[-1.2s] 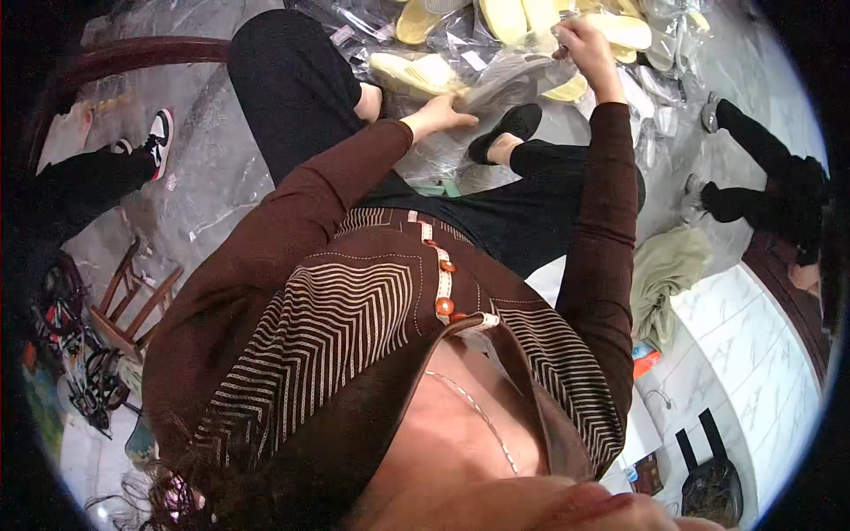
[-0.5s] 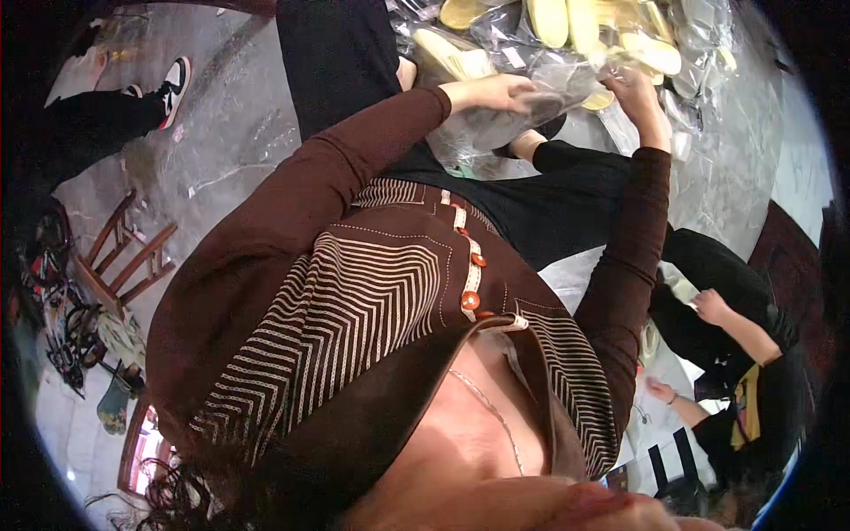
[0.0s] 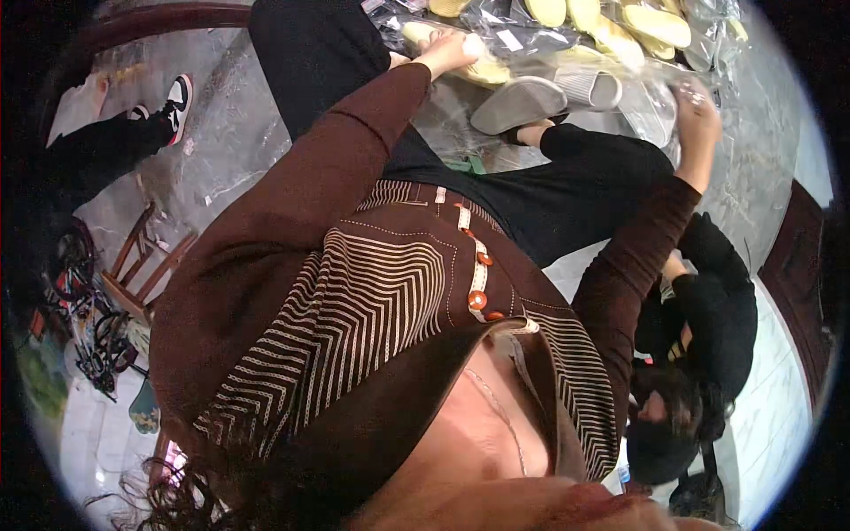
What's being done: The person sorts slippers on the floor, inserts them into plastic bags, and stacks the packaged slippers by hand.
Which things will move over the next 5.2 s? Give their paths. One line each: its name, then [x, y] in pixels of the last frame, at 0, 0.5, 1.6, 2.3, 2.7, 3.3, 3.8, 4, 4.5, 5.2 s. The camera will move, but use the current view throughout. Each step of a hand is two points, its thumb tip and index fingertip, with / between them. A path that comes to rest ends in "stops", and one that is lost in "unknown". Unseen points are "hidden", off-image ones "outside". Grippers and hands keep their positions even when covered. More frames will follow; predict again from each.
clear plastic bag: [618, 82] [717, 113] [552, 108] [552, 108] [532, 114] hidden hidden hidden hidden hidden
pair of yellow slippers: [458, 53] [457, 55] [495, 36] [546, 15] [520, 42] [511, 82] [507, 116] [535, 106] [466, 91] [457, 108]
clear plastic bag: [461, 57] [458, 58] [496, 40] [542, 30] [525, 56] [507, 93] [520, 116] [567, 116] [585, 157] [577, 136]
black slippers in clear bag: [507, 31] [507, 31] [507, 31] [507, 31] [507, 31] [507, 31] [546, 29] [574, 29] outside [668, 96]
left hand: [469, 56]/[466, 35] [454, 64]/[472, 46] [491, 21]/[487, 13] [504, 3]/outside [505, 14]/[501, 15] [483, 56]/[474, 50] [508, 45]/[517, 24] [537, 5]/[540, 10] unknown
right hand: [667, 83]/[673, 77] [750, 143]/[753, 138] [596, 96]/[597, 86] [618, 65]/[630, 46] [585, 66]/[597, 47] [568, 119]/[572, 108] [590, 146]/[593, 140] [631, 171]/[638, 165] [667, 173]/[672, 165] [680, 89]/[682, 75]

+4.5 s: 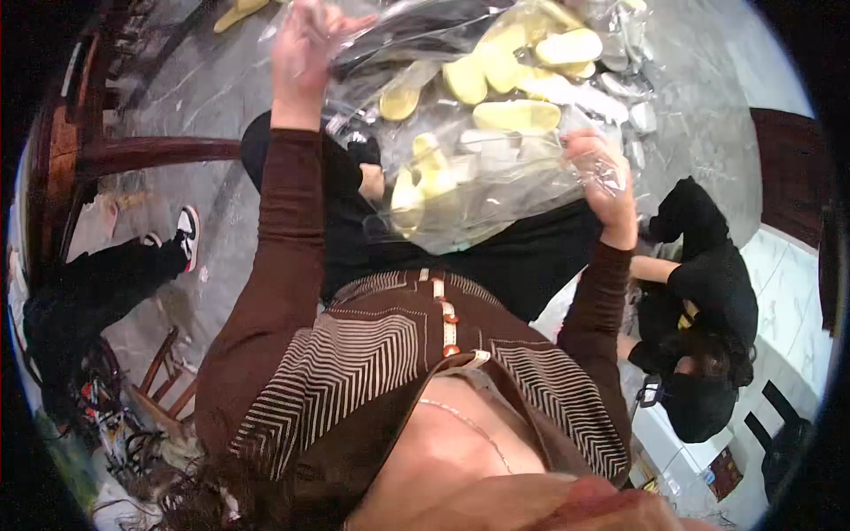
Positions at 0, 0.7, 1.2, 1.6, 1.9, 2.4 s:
pair of yellow slippers: [422, 183] [422, 201] stops
clear plastic bag: [485, 192] [481, 179] [480, 182] [500, 208] hidden hidden
black slippers in clear bag: [414, 32] [431, 112] [451, 135] [463, 149] [459, 186] [443, 166]
left hand: [303, 10]/[324, 14] [326, 63]/[339, 73] [380, 101]/[371, 85] [413, 105]/[414, 97] [425, 112]/[431, 110] [426, 124]/[431, 118]
right hand: [574, 171]/[574, 162] [552, 96]/[550, 83] [525, 140]/[518, 128] [539, 152]/[541, 142] [524, 176]/[524, 169] [532, 181]/[532, 180]

